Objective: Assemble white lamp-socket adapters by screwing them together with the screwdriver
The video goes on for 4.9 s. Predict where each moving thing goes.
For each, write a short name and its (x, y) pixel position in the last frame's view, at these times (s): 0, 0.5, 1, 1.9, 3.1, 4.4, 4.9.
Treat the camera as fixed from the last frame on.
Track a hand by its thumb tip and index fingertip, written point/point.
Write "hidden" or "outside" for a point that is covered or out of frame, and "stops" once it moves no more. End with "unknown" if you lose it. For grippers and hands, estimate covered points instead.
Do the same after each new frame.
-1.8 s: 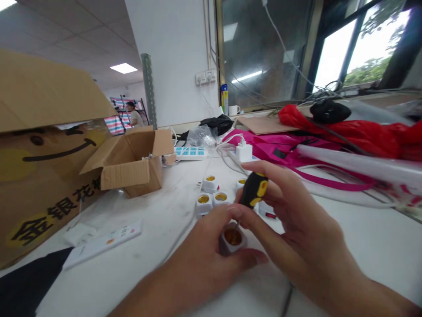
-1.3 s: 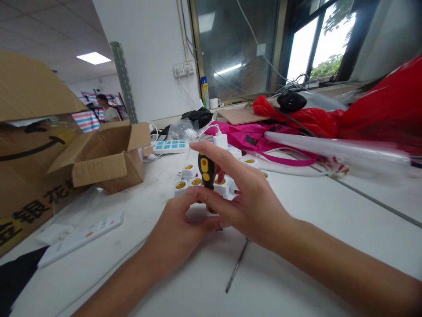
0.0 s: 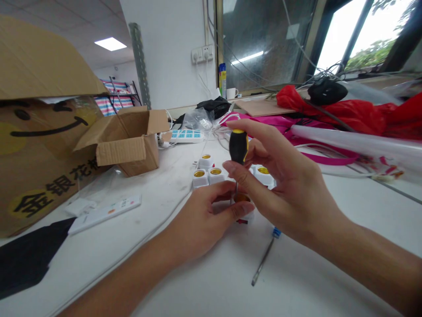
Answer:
left hand: (260, 205)/(258, 202) (261, 203)/(260, 197) (256, 205)/(257, 200) (263, 205)/(258, 197) (263, 205)/(257, 200) (259, 218)/(258, 208) (257, 205)/(262, 206)
right hand: (231, 167)/(227, 124) (228, 164)/(237, 125) (231, 165)/(228, 126) (229, 164)/(228, 127) (232, 162)/(234, 124) (227, 169)/(223, 127) (222, 171)/(225, 131)

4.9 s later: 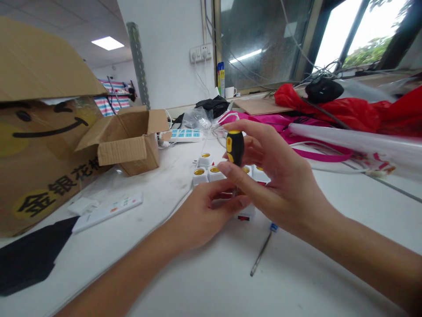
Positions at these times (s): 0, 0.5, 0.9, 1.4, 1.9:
black and yellow screwdriver: (235, 154) (244, 150) (240, 150) (238, 152) (236, 152)
right hand: (221, 169)/(223, 130) (225, 159)/(242, 133) (223, 160)/(236, 141) (231, 156)/(227, 124) (224, 164)/(227, 125)

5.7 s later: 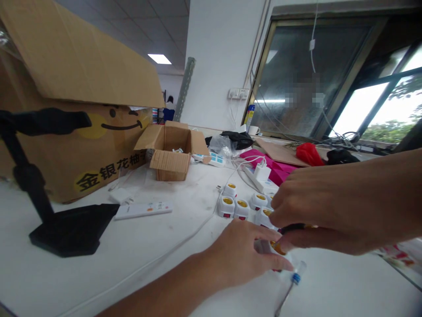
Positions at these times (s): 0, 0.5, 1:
black and yellow screwdriver: (290, 230) (286, 223) (282, 218)
left hand: (307, 273)/(291, 256) (303, 276)/(294, 251) (306, 275)/(291, 242)

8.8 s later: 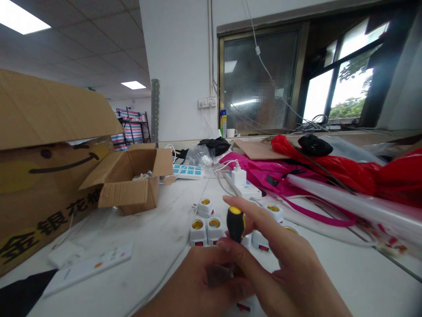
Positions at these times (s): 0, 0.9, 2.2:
black and yellow screwdriver: (235, 230) (229, 240) (254, 234)
left hand: (256, 288)/(256, 278) (248, 284)/(255, 278) (259, 294)/(264, 292)
right hand: (233, 240)/(225, 204) (227, 254)/(217, 211) (236, 235)/(227, 230)

